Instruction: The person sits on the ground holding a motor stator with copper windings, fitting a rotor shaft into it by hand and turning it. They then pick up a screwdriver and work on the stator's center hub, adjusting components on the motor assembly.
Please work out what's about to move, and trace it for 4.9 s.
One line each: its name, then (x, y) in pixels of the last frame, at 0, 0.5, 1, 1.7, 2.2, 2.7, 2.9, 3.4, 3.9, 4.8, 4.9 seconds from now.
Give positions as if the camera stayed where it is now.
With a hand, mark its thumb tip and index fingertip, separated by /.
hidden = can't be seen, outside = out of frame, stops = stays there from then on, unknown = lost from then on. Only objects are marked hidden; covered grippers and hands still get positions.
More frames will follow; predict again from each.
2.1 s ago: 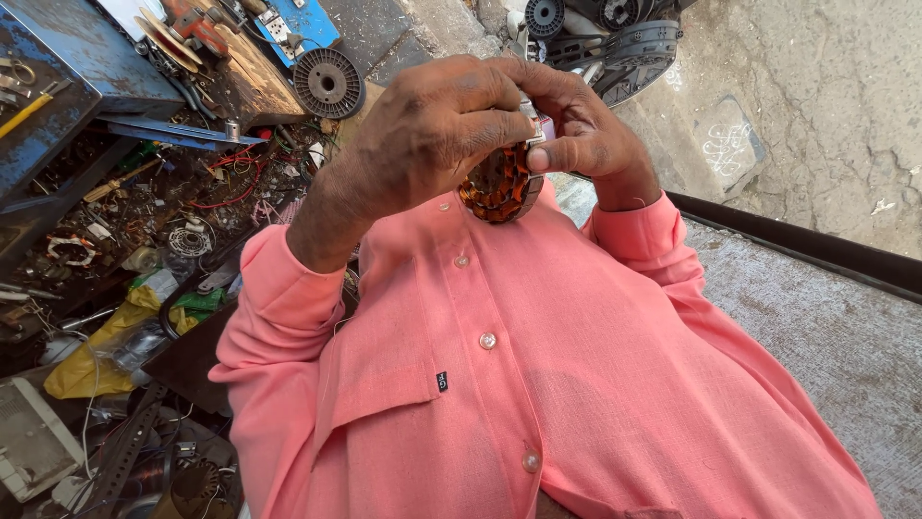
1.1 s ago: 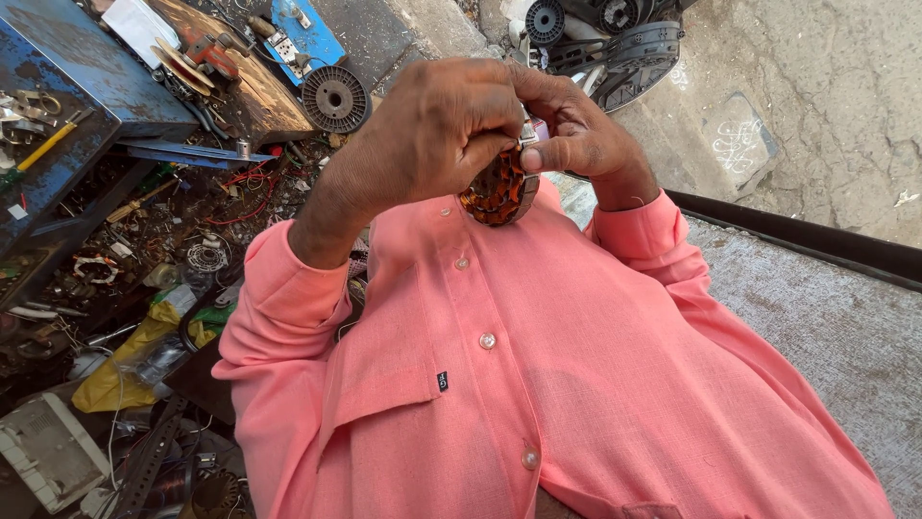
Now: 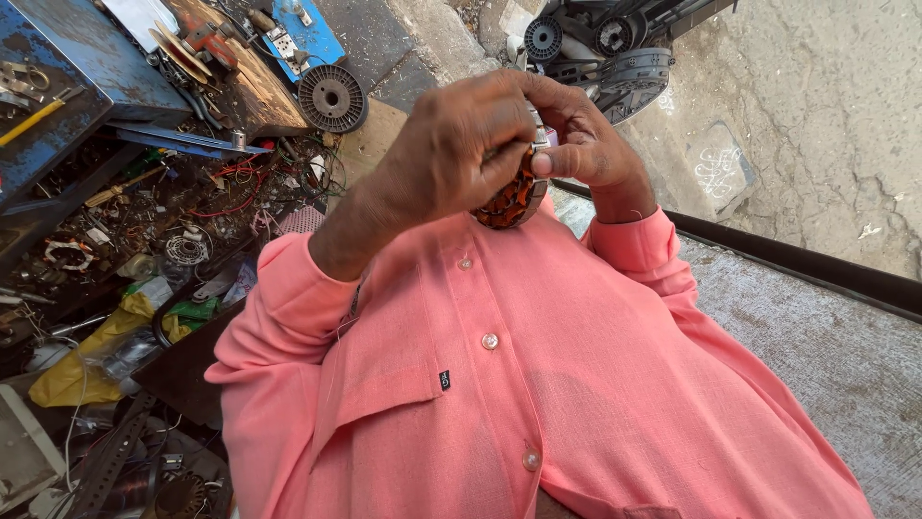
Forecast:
motor stator with copper windings and shaft: (510, 170) (507, 173) (488, 164) (565, 92) (559, 74) (515, 79) (483, 77) (407, 107) (395, 101) (415, 122) (425, 118)
red and white matchbox: (552, 137) (550, 140) (547, 144) (627, 62) (626, 33) (569, 25) hidden hidden hidden hidden hidden
left hand: (522, 146)/(520, 138) (484, 152)/(493, 132) (492, 191)/(463, 85) (613, 171)/(530, 19) (605, 110)/(521, 5) (571, 118)/(471, 34) (543, 128)/(442, 34) (297, 142)/(390, 26) (276, 113)/(378, 10) (313, 142)/(404, 62) (316, 124)/(410, 56)
right hand: (539, 169)/(489, 84) (545, 202)/(491, 94) (543, 203)/(494, 96) (638, 115)/(566, 43) (634, 91)/(553, 30) (565, 70)/(493, 31) (531, 65)/(455, 18) (503, 25)/(493, 11) outside (458, 33)/outside (444, 88)/(432, 20)

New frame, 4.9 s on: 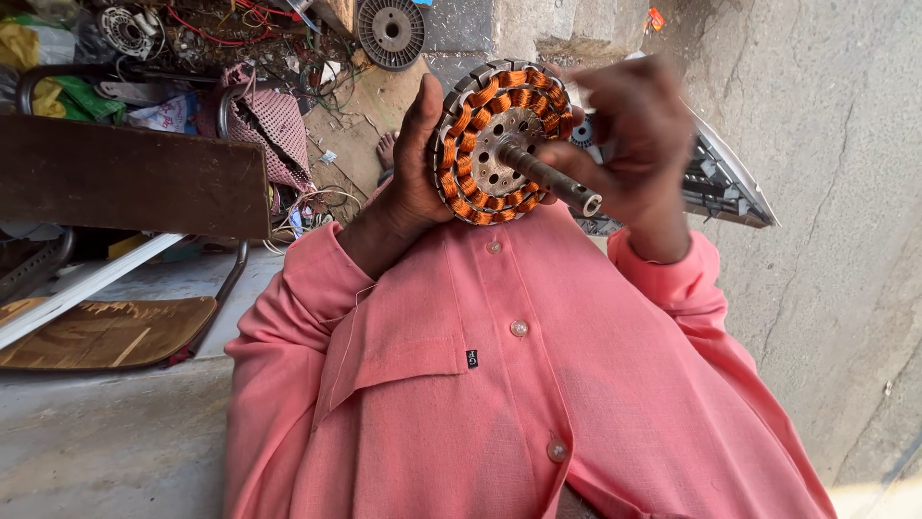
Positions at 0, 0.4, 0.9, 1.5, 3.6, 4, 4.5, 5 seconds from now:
motor stator with copper windings and shaft: (504, 143) (500, 140) (494, 135) (494, 134) (266, 99) (127, 27) (102, 127) (111, 80)
right hand: (546, 140)/(582, 86) (513, 131)/(549, 115) (508, 137)/(521, 98) (569, 108)/(596, 72) (304, 107)/(298, 98) (179, 38)/(190, 35) (135, 108)/(150, 108) (126, 71)/(146, 77)

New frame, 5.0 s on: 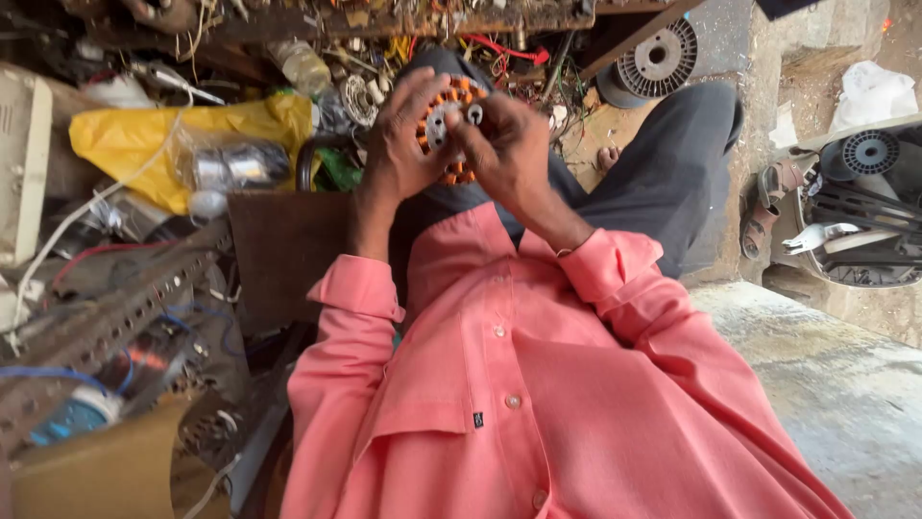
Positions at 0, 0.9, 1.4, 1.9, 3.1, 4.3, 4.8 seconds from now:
motor stator with copper windings and shaft: (448, 128) (440, 143) (440, 143) (437, 144) (577, 289) stops
left hand: (465, 134)/(445, 76) outside unknown
right hand: (454, 118)/(469, 124) outside (487, 197)/(505, 154) (429, 173)/(422, 137) (592, 239)/(570, 256) (582, 311)/(578, 304) (580, 328)/(579, 301)

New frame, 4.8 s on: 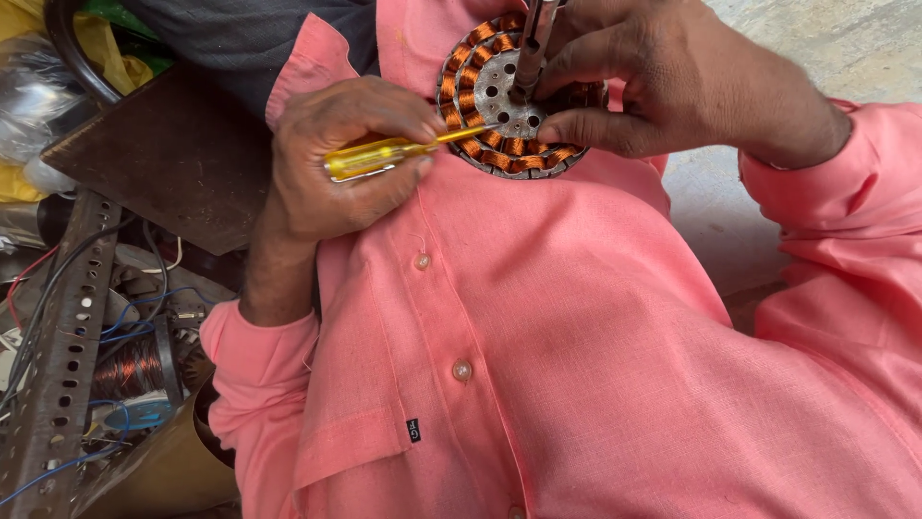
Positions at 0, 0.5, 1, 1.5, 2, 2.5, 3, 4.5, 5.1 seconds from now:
motor stator with copper windings and shaft: (519, 98) (521, 96) (507, 95) (539, 97) (513, 90) (464, 29) (559, 29) (568, 44) (563, 49)
yellow tester screwdriver: (401, 150) (430, 129) (392, 142) (523, 123) (300, 8) (409, 88) (526, 64) (520, 76) outside
left hand: (424, 155)/(420, 132) (458, 147)/(456, 127) (415, 158)/(399, 127) (540, 126)/(519, 114) outside/(365, 5) (529, 159)/(483, 13) (571, 119)/(521, 54) (565, 27)/(584, 0) (564, 18)/outside
right hand: (554, 141)/(542, 99) (545, 128)/(533, 106) (522, 154)/(515, 134) (561, 80)/(552, 75) outside/(522, 17) outside (642, 18)/outside (618, 32)/(608, 19) (584, 129)/(585, 108)

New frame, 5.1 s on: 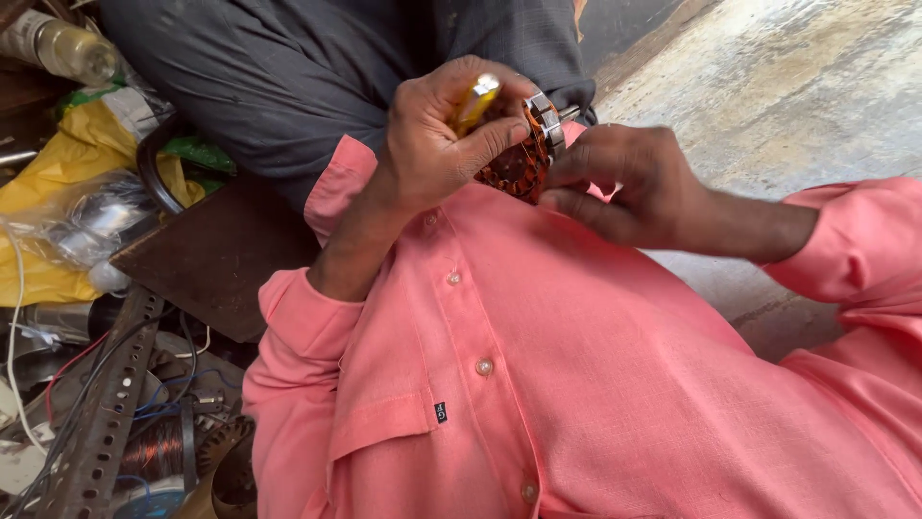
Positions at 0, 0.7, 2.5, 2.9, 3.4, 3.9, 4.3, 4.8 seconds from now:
motor stator with copper windings and shaft: (523, 144) (530, 148) (514, 122) (530, 140) stops
yellow tester screwdriver: (477, 101) (508, 134) hidden hidden hidden hidden hidden hidden
left hand: (524, 126)/(521, 99) (528, 124)/(545, 107) (428, 74)/(422, 19) (546, 106)/(539, 92) (541, 111)/(532, 97) (542, 98)/(541, 83) (542, 106)/(540, 91) (546, 103)/(542, 94)
right hand: (552, 203)/(551, 187) (603, 171)/(584, 171) (581, 110)/(587, 104) (574, 121)/(597, 117) (576, 125)/(583, 110) (599, 96)/(576, 28) (587, 149)/(557, 46) (591, 153)/(561, 56)

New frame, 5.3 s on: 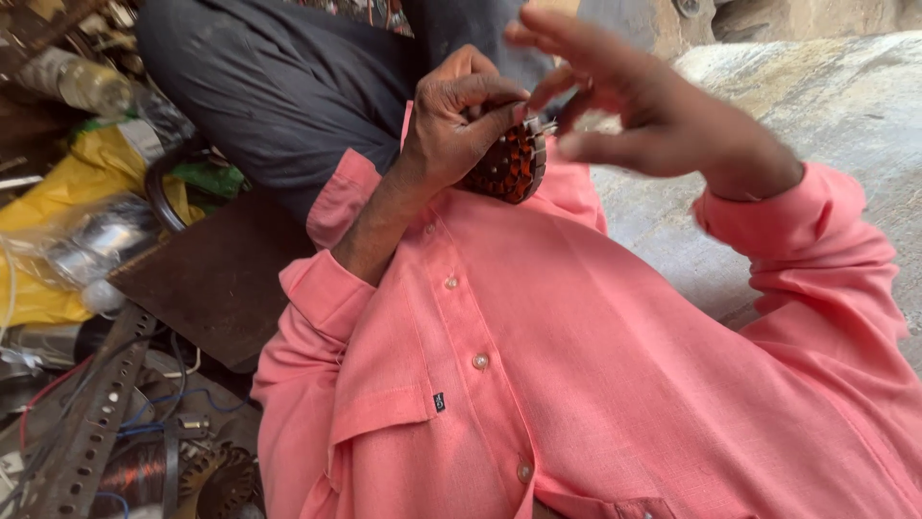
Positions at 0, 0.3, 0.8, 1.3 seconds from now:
left hand: (522, 111)/(522, 99) (510, 114)/(511, 97) (482, 151)/(490, 150) (506, 109)/(505, 106)
right hand: (559, 159)/(528, 48) (555, 149)/(527, 60) (516, 152)/(497, 118) (561, 115)/(554, 88)

